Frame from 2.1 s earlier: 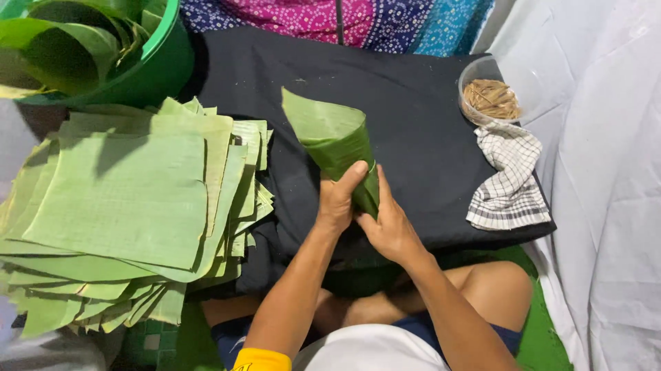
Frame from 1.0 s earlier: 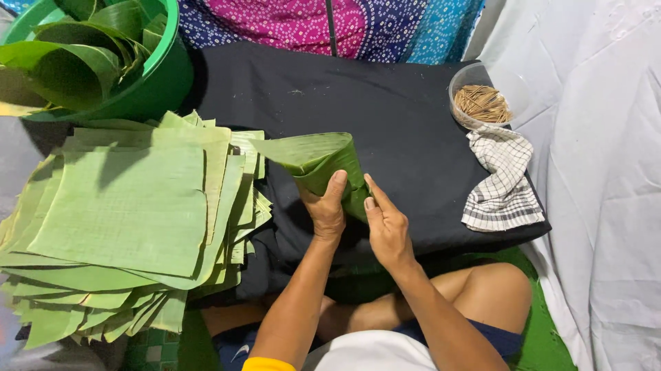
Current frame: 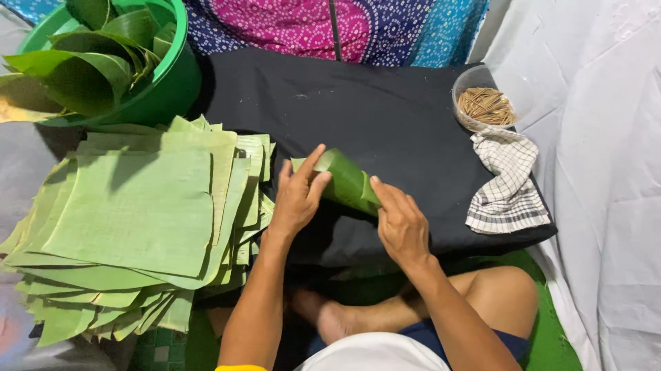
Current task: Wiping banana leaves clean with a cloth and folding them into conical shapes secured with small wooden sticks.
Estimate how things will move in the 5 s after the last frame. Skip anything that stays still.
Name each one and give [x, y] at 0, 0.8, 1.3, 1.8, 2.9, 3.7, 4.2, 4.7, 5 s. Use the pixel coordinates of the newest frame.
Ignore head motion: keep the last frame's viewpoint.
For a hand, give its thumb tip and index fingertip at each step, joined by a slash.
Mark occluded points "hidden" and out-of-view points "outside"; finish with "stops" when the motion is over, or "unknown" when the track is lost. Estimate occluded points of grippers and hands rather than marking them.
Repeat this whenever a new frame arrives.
banana leaf cone: [345, 183] [347, 196] [351, 196] [351, 190] [377, 152] [379, 152] [386, 150] [432, 108] [450, 86]
left hand: [325, 172]/[318, 141] [356, 188]/[344, 147] [359, 185]/[340, 148] [359, 196]/[348, 136] [371, 204]/[350, 170] [367, 197]/[352, 170] [373, 188]/[366, 168] [424, 142]/[409, 120] [442, 119]/[426, 100]
right hand: [383, 204]/[376, 177] [375, 203]/[370, 182] [380, 201]/[374, 183] [374, 207]/[381, 176] [372, 190]/[369, 173] [387, 184]/[374, 181] [390, 187]/[388, 175] [475, 121]/[473, 116] [493, 108]/[492, 101]

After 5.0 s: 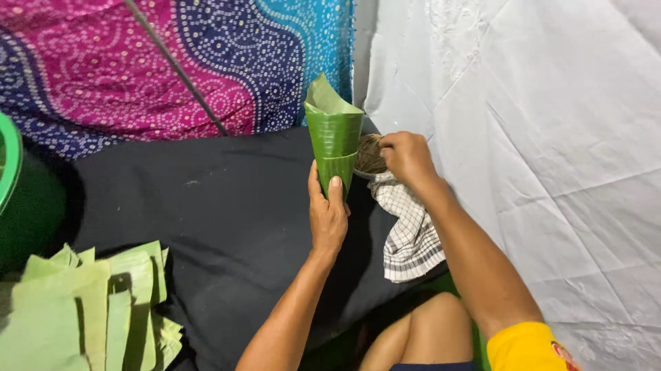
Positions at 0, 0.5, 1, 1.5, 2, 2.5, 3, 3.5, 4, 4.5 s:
banana leaf cone: [335, 143] [330, 145] [316, 155] [312, 157] [273, 195] [237, 238] [243, 243] [255, 249] stops
small wooden stick: hidden hidden hidden hidden [301, 231] [256, 284] [259, 295] [262, 305] stops
left hand: [335, 179]/[318, 159] [332, 179]/[316, 161] [320, 188]/[306, 172] [315, 193]/[302, 175] [280, 243]/[262, 218] [246, 290]/[224, 261] [253, 295]/[225, 271] [262, 302]/[231, 281] [262, 300]/[235, 273] [261, 297]/[233, 273]
right hand: [384, 148]/[382, 141] [380, 165]/[378, 160] [371, 158]/[370, 154] [375, 148]/[374, 143] [310, 241]/[308, 231] [268, 290]/[263, 280] [266, 298]/[264, 289] [271, 302]/[270, 298] stops

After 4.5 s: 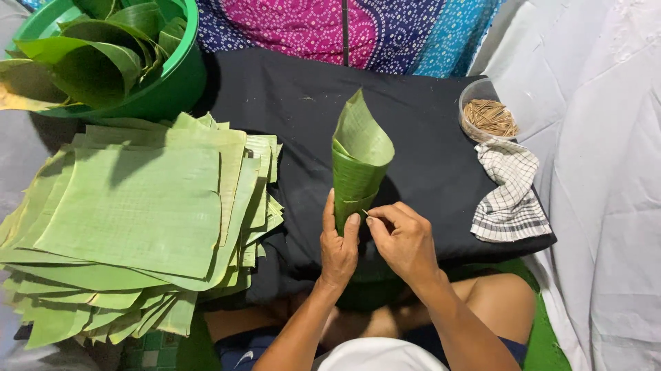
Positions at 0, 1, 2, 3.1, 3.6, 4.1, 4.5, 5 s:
banana leaf cone: [358, 170] [363, 169] [369, 172] [366, 180] [368, 183] [361, 180] [359, 184] [383, 214]
left hand: [354, 216]/[333, 189] [354, 213]/[341, 192] [348, 208]/[352, 195] [351, 207]/[355, 199] [353, 207]/[358, 201] [348, 207]/[352, 198] [351, 214]/[345, 196] [355, 235]/[345, 195]
right hand: [373, 217]/[372, 211] [372, 214]/[372, 208] [373, 213]/[372, 210] [379, 212]/[374, 209] [375, 213]/[373, 209] [372, 210]/[378, 195] [373, 215]/[371, 194] [388, 223]/[386, 201]

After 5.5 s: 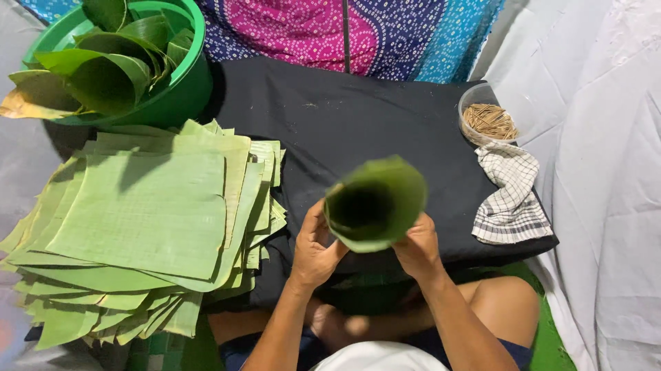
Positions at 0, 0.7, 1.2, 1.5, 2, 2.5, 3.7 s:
banana leaf cone: [372, 206] [369, 183] [368, 219] [356, 205] [335, 201] [345, 176] [339, 174]
left hand: [356, 235]/[337, 196] [368, 231]/[339, 188] [354, 236]/[352, 189] [345, 223]/[338, 196] [318, 209]/[322, 199] [299, 198]/[331, 178] [355, 198]/[336, 170]
right hand: [383, 225]/[376, 203] [401, 206]/[400, 176] [392, 236]/[378, 219] [374, 250]/[360, 236] [361, 247]/[366, 199] [381, 217]/[384, 175] [359, 220]/[372, 186]

